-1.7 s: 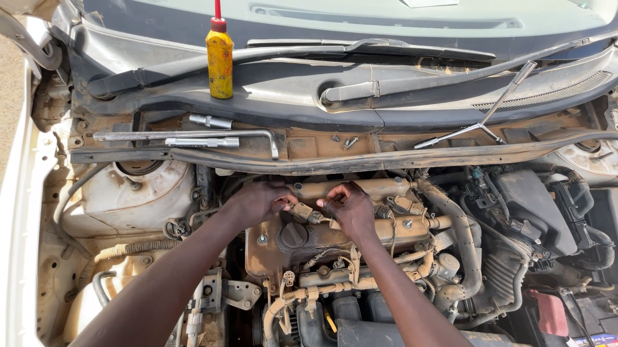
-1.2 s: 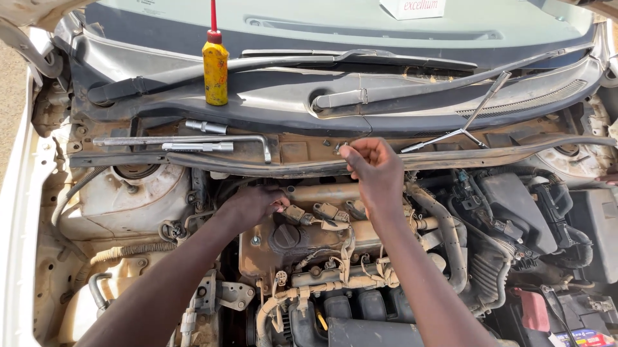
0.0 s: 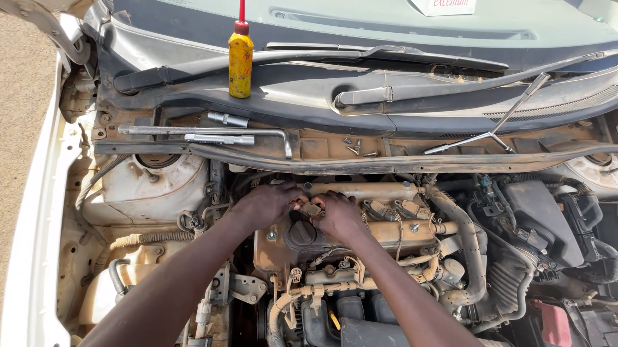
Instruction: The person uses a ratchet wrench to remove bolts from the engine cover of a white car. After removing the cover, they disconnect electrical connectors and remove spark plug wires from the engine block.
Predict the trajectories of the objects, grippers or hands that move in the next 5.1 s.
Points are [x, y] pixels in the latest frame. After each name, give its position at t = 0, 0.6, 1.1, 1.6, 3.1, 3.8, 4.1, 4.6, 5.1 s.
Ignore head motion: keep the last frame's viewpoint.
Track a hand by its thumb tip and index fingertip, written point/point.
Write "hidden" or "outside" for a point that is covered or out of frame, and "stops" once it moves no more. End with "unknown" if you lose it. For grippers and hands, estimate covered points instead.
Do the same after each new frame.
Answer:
ignition coil with black stem: [311, 208] [315, 209] [323, 200] [332, 216] [329, 237] [350, 230] [305, 268] [297, 281] [287, 290]
ignition coil with black stem: [351, 212] [351, 212] [351, 212] [351, 212] [362, 206] [382, 208] [345, 248] [338, 323] [374, 309]
left hand: [296, 205]/[299, 194] [319, 202]/[314, 200] [340, 145]/[337, 140] [307, 228]/[301, 217] [337, 252]/[323, 245] [353, 247]/[338, 232] [327, 295]/[307, 285] [306, 320]/[295, 301] [292, 327]/[293, 308]
right hand: [314, 218]/[315, 202] [311, 219]/[317, 210] [326, 209]/[325, 193] [354, 246]/[350, 223] [370, 198]/[378, 200] [380, 222]/[376, 207] [360, 288]/[343, 264] [372, 342]/[354, 342] [377, 219]/[384, 202]

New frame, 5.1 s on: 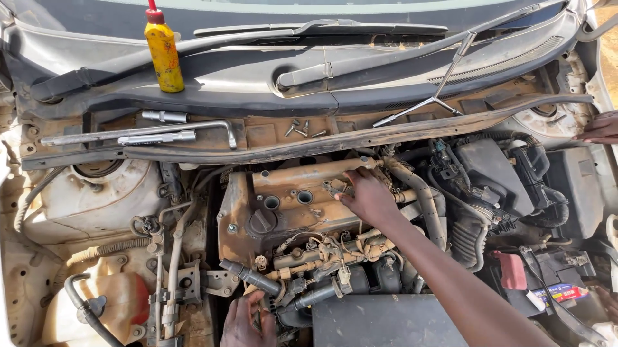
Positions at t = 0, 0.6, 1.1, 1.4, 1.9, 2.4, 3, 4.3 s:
ignition coil with black stem: [338, 187] [342, 182] [346, 181] [352, 184] [352, 184] [350, 183] [353, 183] [371, 188]
left hand: [265, 313]/[265, 295] [280, 312]/[280, 303] [322, 224]/[320, 215] [344, 166]/[332, 168] [346, 170]/[336, 172] [342, 167]/[338, 171] [347, 167]/[344, 173] [388, 195]/[381, 186]
right hand: [336, 197]/[344, 180] [330, 182]/[344, 177] [343, 183]/[350, 179] [360, 187]/[350, 188] [356, 190]/[355, 190] [352, 188]/[349, 188] [357, 186]/[350, 191] [373, 230]/[360, 218]

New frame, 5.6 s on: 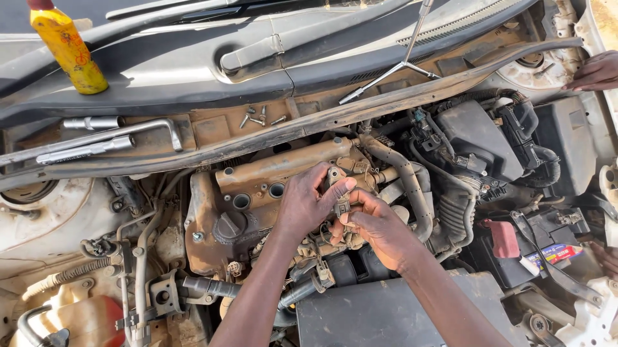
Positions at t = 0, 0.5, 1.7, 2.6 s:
ignition coil with black stem: [339, 188] [347, 201] [389, 281] [391, 291]
ignition coil with black stem: hidden hidden [347, 152] [419, 226]
left hand: [349, 180]/[341, 176] [361, 197]/[354, 188] [375, 313]/[389, 298] [292, 327]/[307, 313]
right hand: [336, 221]/[341, 212] [347, 234]/[345, 226] [352, 154]/[354, 136] [425, 220]/[441, 212]

